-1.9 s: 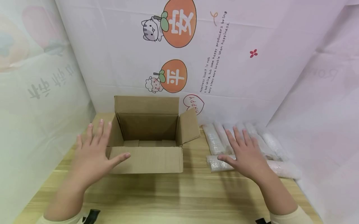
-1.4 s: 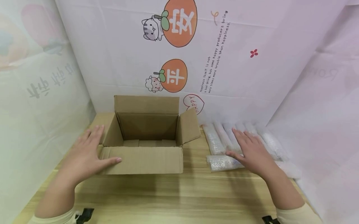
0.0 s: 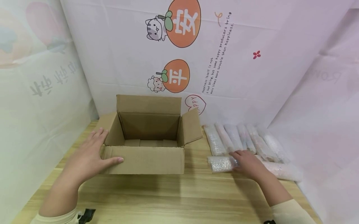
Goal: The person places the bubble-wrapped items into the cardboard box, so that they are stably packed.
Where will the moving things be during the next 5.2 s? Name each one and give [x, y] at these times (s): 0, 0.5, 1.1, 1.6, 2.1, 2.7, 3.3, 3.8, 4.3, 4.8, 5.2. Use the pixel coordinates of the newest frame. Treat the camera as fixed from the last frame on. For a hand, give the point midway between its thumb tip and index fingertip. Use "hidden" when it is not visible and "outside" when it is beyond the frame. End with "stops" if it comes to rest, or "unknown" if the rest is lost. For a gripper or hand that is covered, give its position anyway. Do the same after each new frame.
bubble-wrapped bluish tube: [232, 164] [232, 163] [231, 156] [232, 145] [232, 135] [229, 121] [220, 111] [204, 106] [189, 102] [172, 101] [163, 103]
right hand: [235, 161] [235, 162] [234, 156] [236, 146] [237, 136] [236, 123] [227, 113] [211, 107] [196, 104] [180, 103] [171, 105]

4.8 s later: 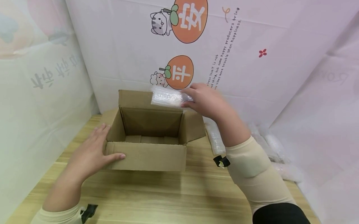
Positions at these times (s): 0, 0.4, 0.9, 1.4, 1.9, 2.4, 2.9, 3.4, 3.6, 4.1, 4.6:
bubble-wrapped bluish tube: [178, 99] [169, 100] [158, 105] [152, 108] [149, 112] [157, 140] stops
right hand: [184, 101] [175, 102] [163, 108] [158, 110] [155, 114] [156, 114] [166, 109] [178, 109] [185, 108] [204, 110] [225, 119]

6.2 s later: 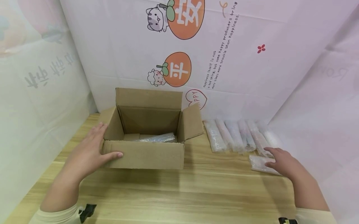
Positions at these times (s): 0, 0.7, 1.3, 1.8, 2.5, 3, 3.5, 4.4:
bubble-wrapped pink tube: [273, 166] [274, 166] [273, 168] [269, 169] [258, 160] [251, 151] [243, 142] [231, 124]
right hand: [267, 157] [272, 164] [271, 165] [268, 165] [259, 156] [252, 148] [245, 140] [232, 122]

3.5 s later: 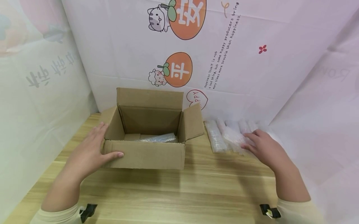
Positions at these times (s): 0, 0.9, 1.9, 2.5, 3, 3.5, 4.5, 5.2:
bubble-wrapped pink tube: [245, 142] [233, 125] [217, 107] [201, 102] [185, 102] [171, 103] [155, 107] [153, 113]
right hand: [246, 141] [233, 123] [218, 106] [203, 101] [186, 101] [171, 101] [156, 107] [153, 113]

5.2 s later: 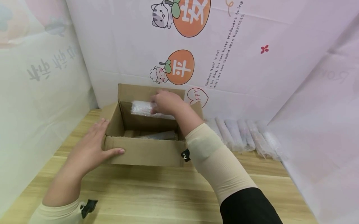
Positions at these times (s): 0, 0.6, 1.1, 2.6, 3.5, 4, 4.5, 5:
bubble-wrapped pink tube: [155, 110] [148, 130] stops
right hand: [155, 110] [158, 107] [172, 100] [221, 125] [218, 137] [216, 138] [219, 136] [219, 133]

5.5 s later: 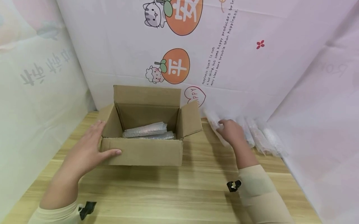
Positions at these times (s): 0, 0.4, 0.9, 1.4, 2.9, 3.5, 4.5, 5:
bubble-wrapped white tube: [218, 128] [221, 118] [221, 107] [217, 97] [156, 102] [147, 122] [148, 133] [151, 138]
right hand: [221, 126] [225, 119] [227, 109] [224, 99] [169, 104] [159, 121] [159, 130] [165, 119]

